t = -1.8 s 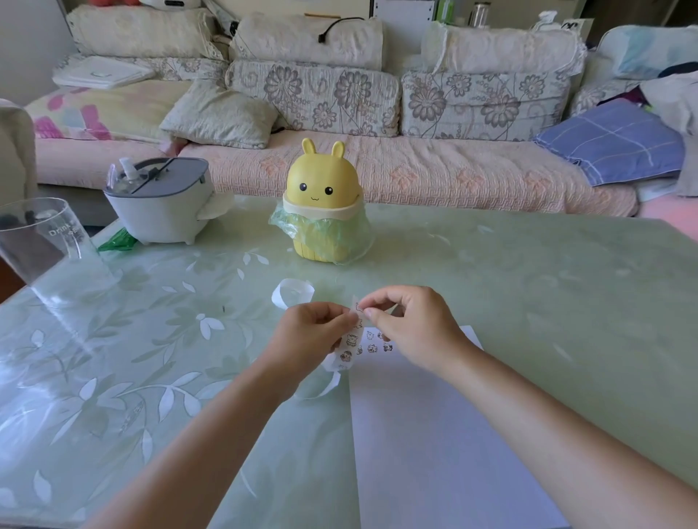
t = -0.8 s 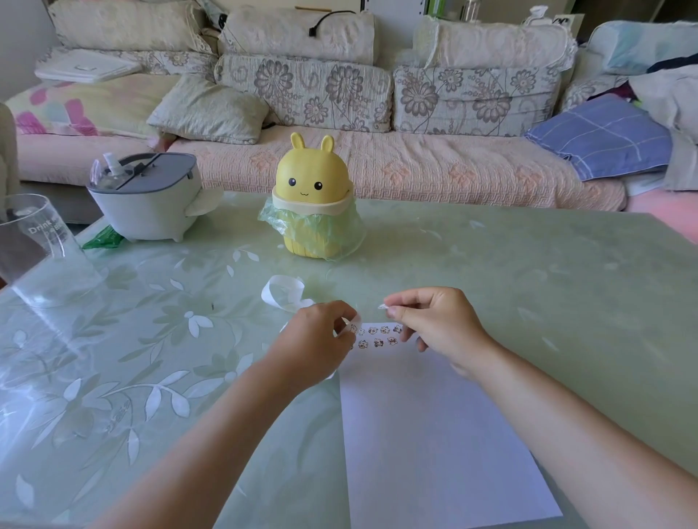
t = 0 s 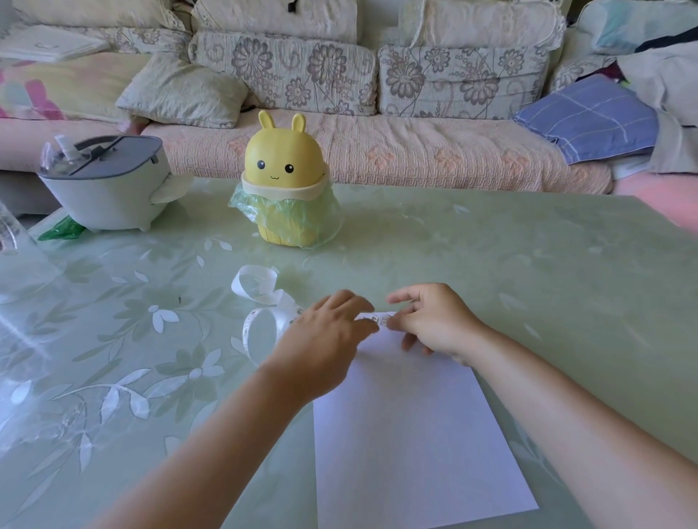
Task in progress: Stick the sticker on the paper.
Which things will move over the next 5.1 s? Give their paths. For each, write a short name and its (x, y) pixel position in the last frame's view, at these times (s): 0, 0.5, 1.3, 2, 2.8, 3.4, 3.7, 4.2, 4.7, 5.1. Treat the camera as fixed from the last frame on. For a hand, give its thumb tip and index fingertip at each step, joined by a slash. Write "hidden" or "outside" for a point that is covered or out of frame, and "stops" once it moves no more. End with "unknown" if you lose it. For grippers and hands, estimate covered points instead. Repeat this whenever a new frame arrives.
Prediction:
coiled strip of cartoon stickers: (265, 333) (265, 333) (265, 333) (265, 333) (265, 333) (265, 333) (247, 358) (257, 343) (261, 361) (260, 369)
small cartoon sticker: hidden hidden hidden hidden hidden hidden hidden (278, 324) (270, 311) (275, 312)
left hand: (348, 349)/(372, 330) (357, 346)/(377, 330) (358, 347)/(382, 325) (376, 353)/(385, 322) (389, 360)/(393, 332) (281, 348)/(275, 316) (276, 367)/(272, 340) (273, 332)/(281, 325) (276, 311)/(282, 318) (273, 314)/(281, 318)
right hand: (389, 321)/(388, 309) (387, 323)/(385, 326) (386, 322)/(383, 326) (400, 339)/(383, 326) (407, 346)/(391, 334) (315, 336)/(301, 327) (294, 349)/(276, 337) (288, 311)/(288, 297) (282, 309)/(279, 298) (280, 308)/(276, 304)

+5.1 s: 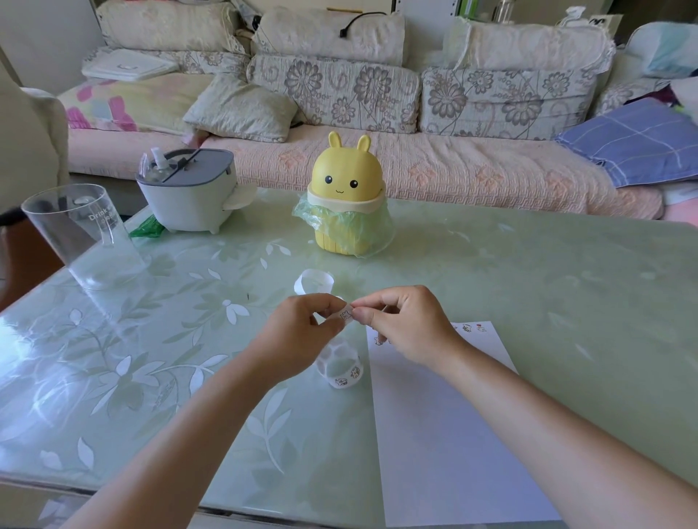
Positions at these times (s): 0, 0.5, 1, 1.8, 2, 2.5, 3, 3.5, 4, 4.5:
coiled strip of cartoon stickers: (339, 360) (337, 364) (356, 362) (389, 359) stops
small cartoon sticker: (347, 312) (376, 301) (451, 319) (449, 337) (447, 337) (449, 339) hidden hidden hidden hidden
left hand: (345, 313)/(352, 318) (332, 326)/(350, 311) (402, 320)/(407, 297) (444, 368)/(454, 343) (444, 363)/(451, 340) (448, 359)/(441, 341) (459, 356)/(447, 330) (463, 356)/(454, 338) (454, 355)/(452, 342) (377, 353)/(359, 335)
right hand: (351, 308)/(348, 305) (382, 305)/(379, 299) (450, 319)/(452, 317) (454, 329)/(451, 336) (451, 331)/(450, 336) (446, 325)/(458, 316) (469, 347)/(450, 333) (474, 353)/(450, 337) (463, 340)/(449, 329) (390, 339)/(384, 341)

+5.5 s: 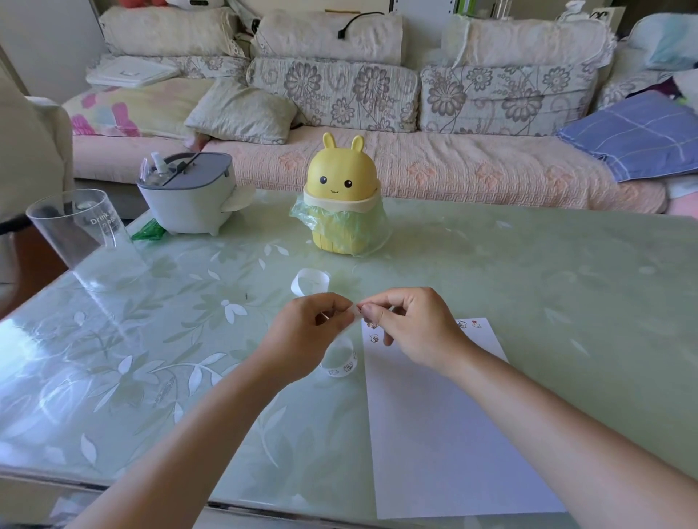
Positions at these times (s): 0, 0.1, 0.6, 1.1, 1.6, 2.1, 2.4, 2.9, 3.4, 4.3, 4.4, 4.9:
coiled strip of cartoon stickers: (339, 357) (340, 357) (338, 359) (344, 351) (349, 344) stops
small cartoon sticker: (357, 310) (357, 310) (367, 306) (404, 303) (462, 310) (472, 325) (462, 320) (458, 333) (457, 332) (465, 338) stops
left hand: (355, 310)/(359, 319) (355, 310)/(358, 319) (344, 319)/(350, 320) (396, 295)/(395, 295) (449, 309)/(449, 314) (442, 339)/(445, 329) (442, 346)/(447, 342) (440, 346)/(445, 343) (448, 348)/(445, 331) (462, 353)/(461, 331) (466, 352)/(456, 327) (465, 357)/(463, 337)
right hand: (364, 306)/(355, 307) (361, 308)/(356, 310) (372, 304)/(366, 309) (407, 302)/(406, 294) (460, 309)/(463, 300) (474, 321)/(471, 319) (463, 317)/(462, 319) (458, 326)/(459, 329) (459, 325)/(460, 324) (481, 351)/(476, 355) (484, 354)/(484, 359) (483, 349)/(470, 351)

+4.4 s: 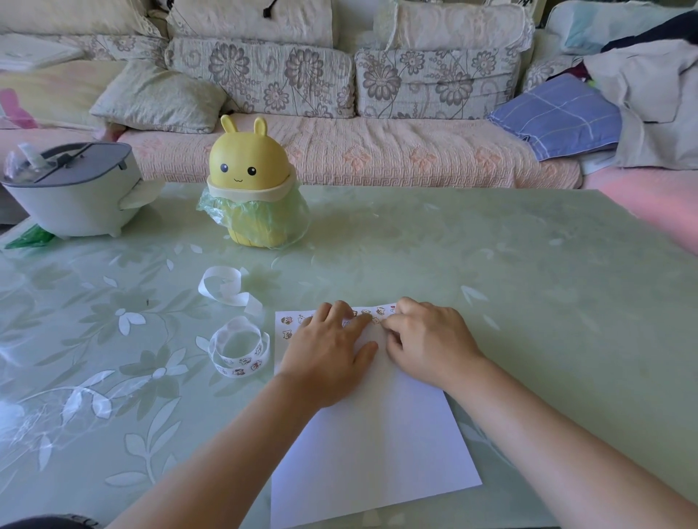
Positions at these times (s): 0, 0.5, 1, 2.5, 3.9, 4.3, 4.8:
coiled strip of cartoon stickers: (239, 349) (239, 349) (239, 349) (222, 338) (216, 340) (256, 335) (272, 331)
small cartoon sticker: hidden hidden hidden (250, 321) (249, 320) (317, 295) (390, 307)
left hand: (373, 340)/(371, 314) (375, 345)/(378, 324) (298, 318)/(308, 307) (239, 305)/(248, 324) (240, 313)/(250, 324) (271, 299)/(263, 292) (363, 337)/(371, 320)
right hand: (397, 339)/(399, 344) (395, 334)/(386, 337) (333, 318)/(322, 315) (251, 313)/(254, 295) (254, 319)/(252, 320) (317, 291)/(320, 286) (396, 306)/(394, 309)

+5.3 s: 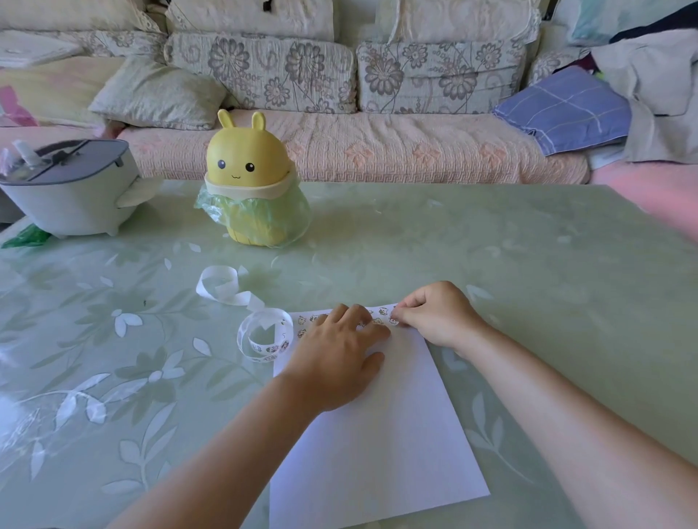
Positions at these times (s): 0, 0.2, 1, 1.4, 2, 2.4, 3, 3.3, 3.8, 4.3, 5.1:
coiled strip of cartoon stickers: (265, 334) (265, 334) (265, 334) (265, 334) (265, 334) (265, 334) (265, 334) (265, 334) (249, 331) (257, 338) (267, 347)
left hand: (380, 349)/(386, 329) (379, 349)/(385, 330) (386, 342)/(384, 318) (384, 339)/(382, 318) (394, 342)/(397, 319) (396, 340)/(392, 316) (376, 335)/(385, 323) (293, 330)/(306, 319) (265, 342)/(255, 349) (261, 337)/(261, 330) (244, 318)/(255, 331)
right hand: (395, 314)/(399, 322) (395, 315)/(399, 323) (397, 308)/(403, 304) (401, 329)/(392, 323) (410, 343)/(405, 323) (415, 342)/(403, 323) (401, 334)/(391, 325) (337, 326)/(326, 321) (278, 328)/(286, 329) (264, 322)/(261, 313) (259, 328)/(253, 327)

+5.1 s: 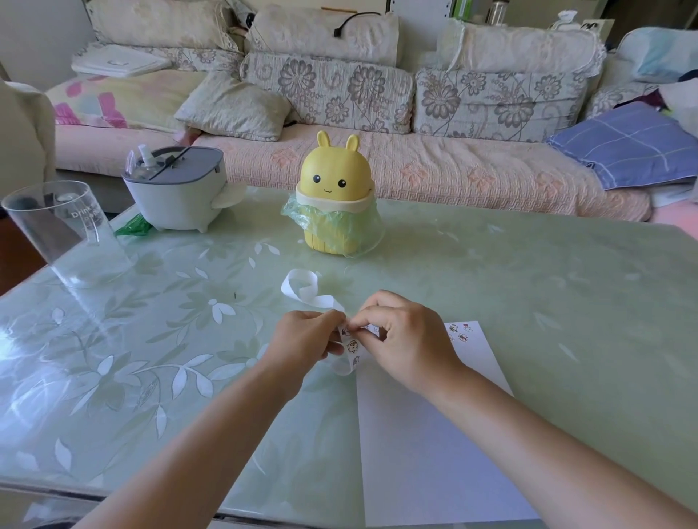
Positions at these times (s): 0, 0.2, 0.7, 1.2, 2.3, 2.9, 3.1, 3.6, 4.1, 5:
coiled strip of cartoon stickers: (347, 349) (350, 346) (318, 332) (292, 320) stops
small cartoon sticker: (345, 327) (355, 327) (442, 314) (483, 328) (412, 336) (370, 352) (367, 354) (366, 354) (369, 352) hidden
left hand: (339, 319)/(348, 332) (339, 314)/(348, 334) (402, 303)/(392, 298) (460, 361)/(470, 343) (368, 344)/(383, 343) (350, 369)/(367, 358) (346, 370)/(366, 357) (346, 371)/(366, 357) (364, 369)/(371, 343) (365, 374)/(374, 344)
right hand: (352, 330)/(349, 328) (362, 325)/(360, 326) (446, 315)/(445, 316) (490, 327)/(488, 329) (416, 334)/(417, 334) (373, 346)/(377, 350) (367, 346)/(369, 350) (363, 346)/(382, 335) (387, 366)/(375, 355) (390, 367)/(372, 364)

